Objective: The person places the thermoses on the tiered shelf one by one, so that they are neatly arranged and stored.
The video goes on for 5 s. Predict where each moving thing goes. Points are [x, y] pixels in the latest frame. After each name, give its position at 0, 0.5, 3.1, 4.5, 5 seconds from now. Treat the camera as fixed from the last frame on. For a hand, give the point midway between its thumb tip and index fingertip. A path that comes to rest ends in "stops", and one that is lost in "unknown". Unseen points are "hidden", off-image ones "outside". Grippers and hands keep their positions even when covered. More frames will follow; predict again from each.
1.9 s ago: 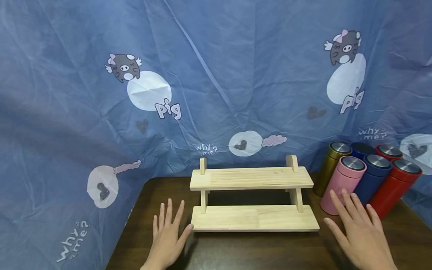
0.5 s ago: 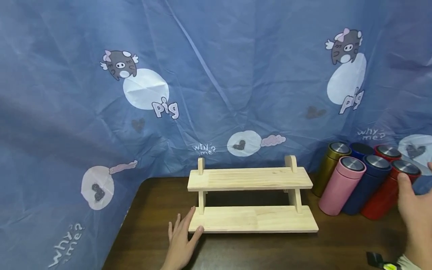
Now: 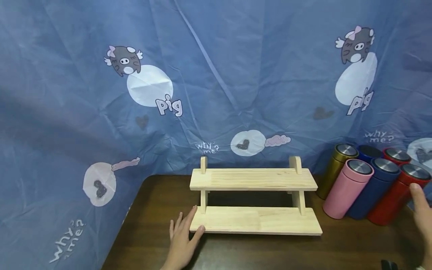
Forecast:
red thermos: [397, 196] [395, 196] [379, 190] [267, 171] [246, 157]
right hand: [418, 177] [404, 177] [379, 165] [268, 147] [246, 136]

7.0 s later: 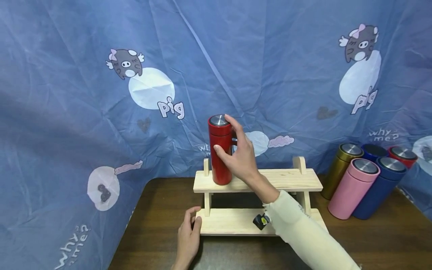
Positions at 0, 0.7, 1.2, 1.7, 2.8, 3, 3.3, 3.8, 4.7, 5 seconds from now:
right hand: [218, 132] [218, 134] [218, 134] [225, 131] [277, 151] [285, 156] [303, 161] [331, 167] [369, 170] [382, 170]

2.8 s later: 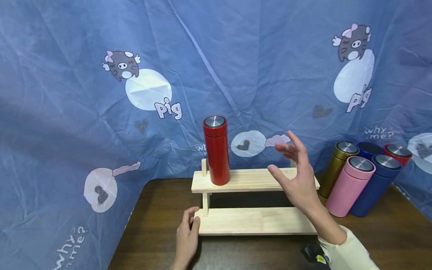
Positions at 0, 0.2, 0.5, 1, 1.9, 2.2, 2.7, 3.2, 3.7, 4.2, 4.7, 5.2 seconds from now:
right hand: [273, 150] [281, 155] [299, 159] [326, 165] [364, 168] [377, 167] [383, 168] [380, 166] [376, 168] [376, 168] [377, 169] [389, 173]

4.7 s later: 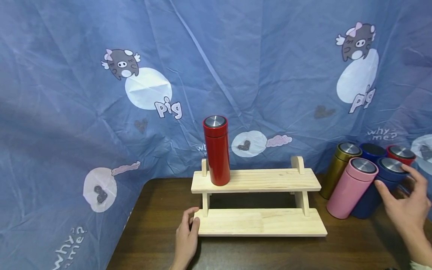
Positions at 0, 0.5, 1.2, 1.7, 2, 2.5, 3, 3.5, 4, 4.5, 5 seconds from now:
navy blue thermos: [378, 188] [386, 192] [388, 195] [386, 196] [381, 195] [366, 192] [343, 183] [314, 172] [293, 166] [276, 159] [263, 151]
right hand: [380, 171] [392, 175] [395, 176] [394, 178] [390, 175] [374, 169] [350, 157] [319, 147] [295, 140] [277, 133] [264, 126]

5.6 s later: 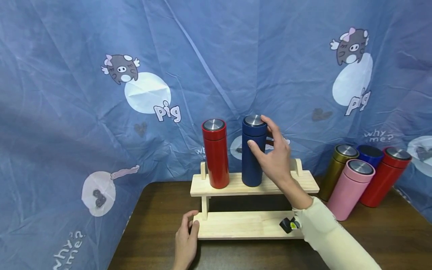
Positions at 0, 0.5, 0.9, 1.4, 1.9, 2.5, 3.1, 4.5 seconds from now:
right hand: [252, 129] [252, 131] [255, 133] [264, 146] [286, 162] [325, 163] [346, 164] [343, 169]

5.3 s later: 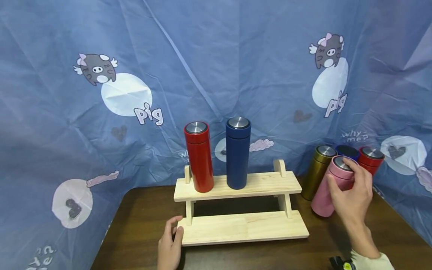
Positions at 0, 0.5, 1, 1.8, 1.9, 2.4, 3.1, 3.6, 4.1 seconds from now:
pink thermos: [331, 187] [336, 184] [341, 174] [308, 155] [301, 154] [284, 152] [275, 153] stops
right hand: [329, 166] [335, 162] [343, 149] [309, 129] [304, 130] [283, 128] [274, 133] stops

